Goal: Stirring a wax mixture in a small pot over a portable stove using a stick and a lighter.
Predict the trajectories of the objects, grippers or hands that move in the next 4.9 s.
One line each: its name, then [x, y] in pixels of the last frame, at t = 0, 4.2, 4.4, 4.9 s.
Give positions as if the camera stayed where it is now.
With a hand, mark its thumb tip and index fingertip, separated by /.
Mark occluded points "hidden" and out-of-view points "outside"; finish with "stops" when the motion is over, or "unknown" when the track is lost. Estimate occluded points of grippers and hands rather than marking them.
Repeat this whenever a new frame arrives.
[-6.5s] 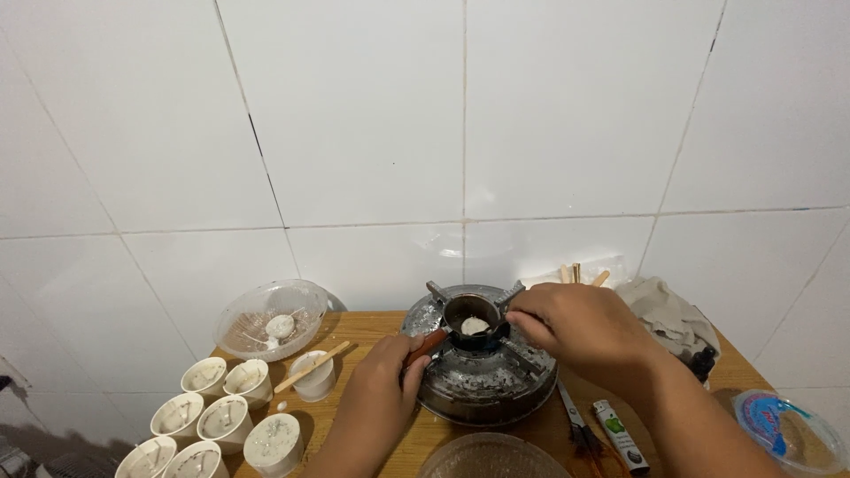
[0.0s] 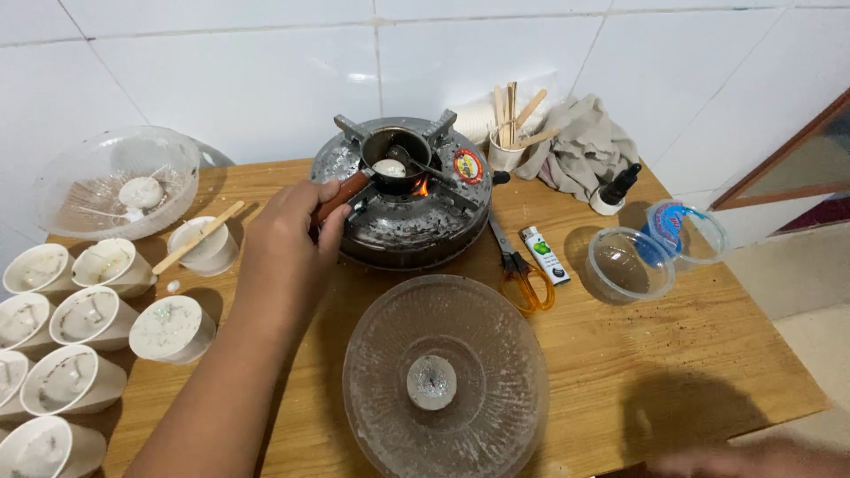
left hand: [339, 211]/[334, 192] [341, 210]/[337, 192] [339, 215]/[344, 195] [339, 219]/[352, 185]

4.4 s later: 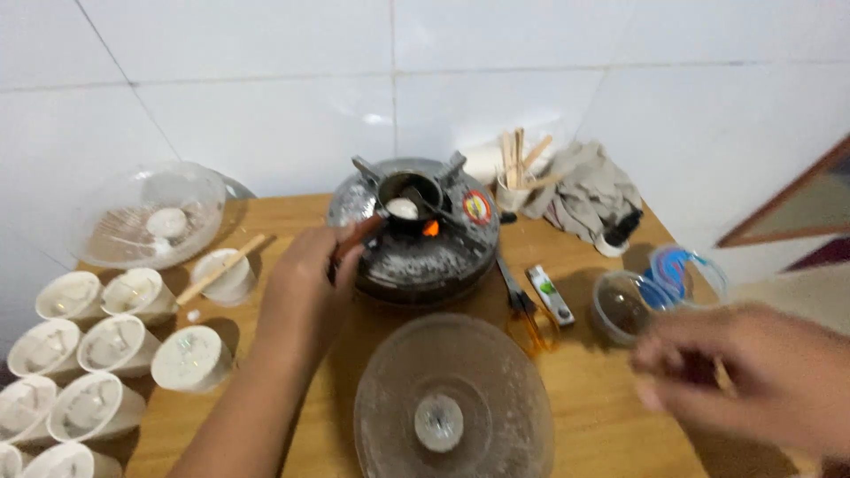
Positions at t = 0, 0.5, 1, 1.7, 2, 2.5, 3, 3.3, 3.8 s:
thin metal spoon: [440, 212] [440, 212] [440, 212] [435, 181] [427, 180] [440, 183] [440, 170] [424, 184] [429, 188]
right hand: [641, 399]/[656, 389] [503, 285]/[518, 273] [457, 225]/[497, 236] [462, 176]/[477, 195] [451, 172]/[449, 171] [448, 180]/[459, 192] [462, 160]/[481, 184] [439, 179]/[444, 184] [457, 186]/[461, 190]

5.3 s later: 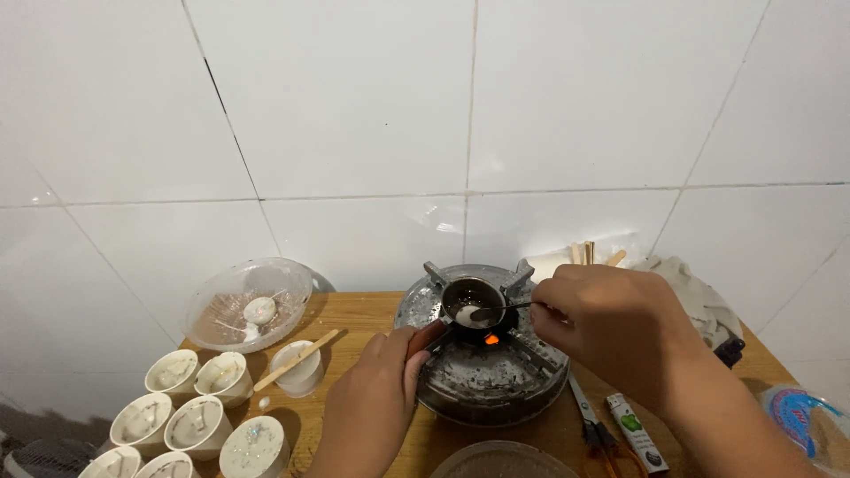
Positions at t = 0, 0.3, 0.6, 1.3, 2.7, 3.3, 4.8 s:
thin metal spoon: [506, 308] [495, 304] [489, 312] [498, 286] [501, 315] [504, 311] [506, 303]
right hand: [552, 294]/[571, 323] [533, 303]/[558, 327] [520, 323]/[527, 327] [544, 292]/[551, 309] [535, 310]/[553, 339] [539, 304]/[561, 335] [524, 300]/[561, 328]

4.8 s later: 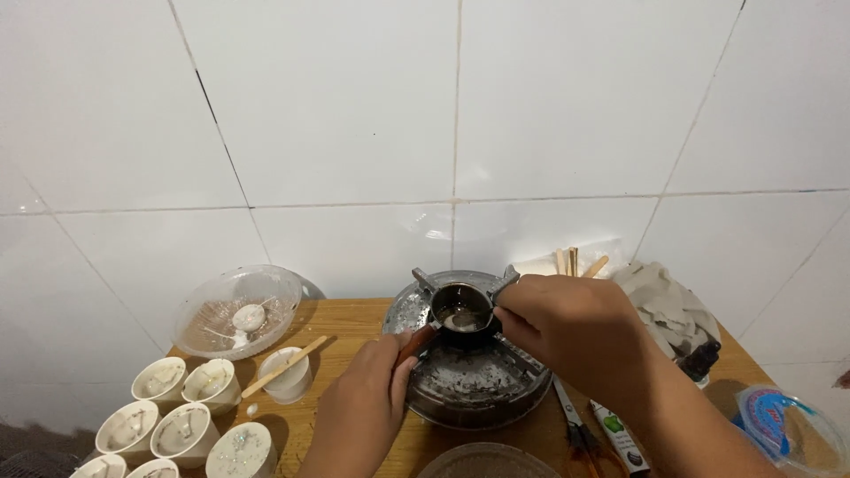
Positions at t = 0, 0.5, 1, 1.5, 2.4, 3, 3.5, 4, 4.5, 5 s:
thin metal spoon: [487, 307] [479, 310] [488, 324] [490, 297] [482, 309] [488, 310] [498, 308] [499, 301] [500, 311] [499, 297]
right hand: [505, 303]/[540, 330] [505, 303]/[534, 333] [528, 328]/[534, 338] [527, 299]/[543, 317] [515, 302]/[538, 332] [524, 310]/[543, 335] [541, 301]/[571, 314] [553, 297]/[550, 327] [527, 305]/[544, 335] [523, 296]/[518, 311]

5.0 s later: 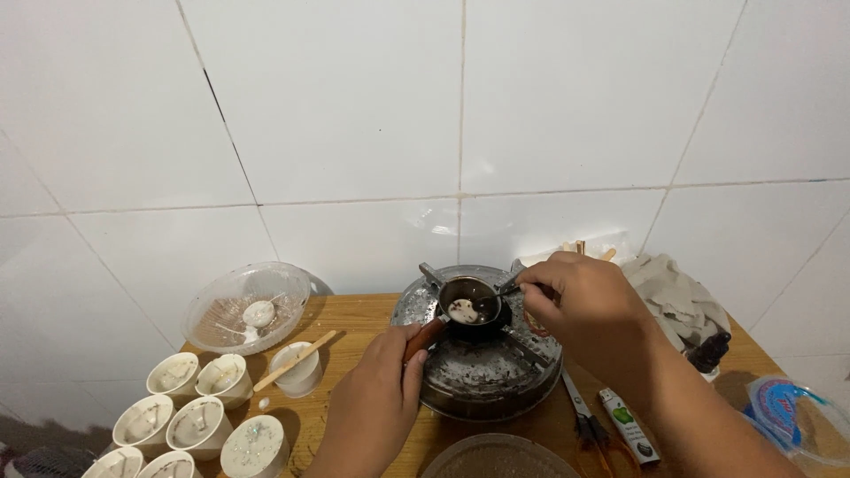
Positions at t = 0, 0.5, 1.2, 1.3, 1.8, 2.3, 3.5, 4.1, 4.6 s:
thin metal spoon: [505, 289] [484, 301] [511, 317] [510, 315] [505, 299] [496, 300] [499, 312] [496, 315] [495, 304]
right hand: [529, 288]/[524, 304] [503, 306]/[498, 296] [546, 325]/[548, 333] [539, 323]/[546, 335] [523, 298]/[530, 317] [507, 305]/[503, 294] [535, 319]/[556, 334] [526, 324]/[551, 340] [530, 308]/[561, 327]

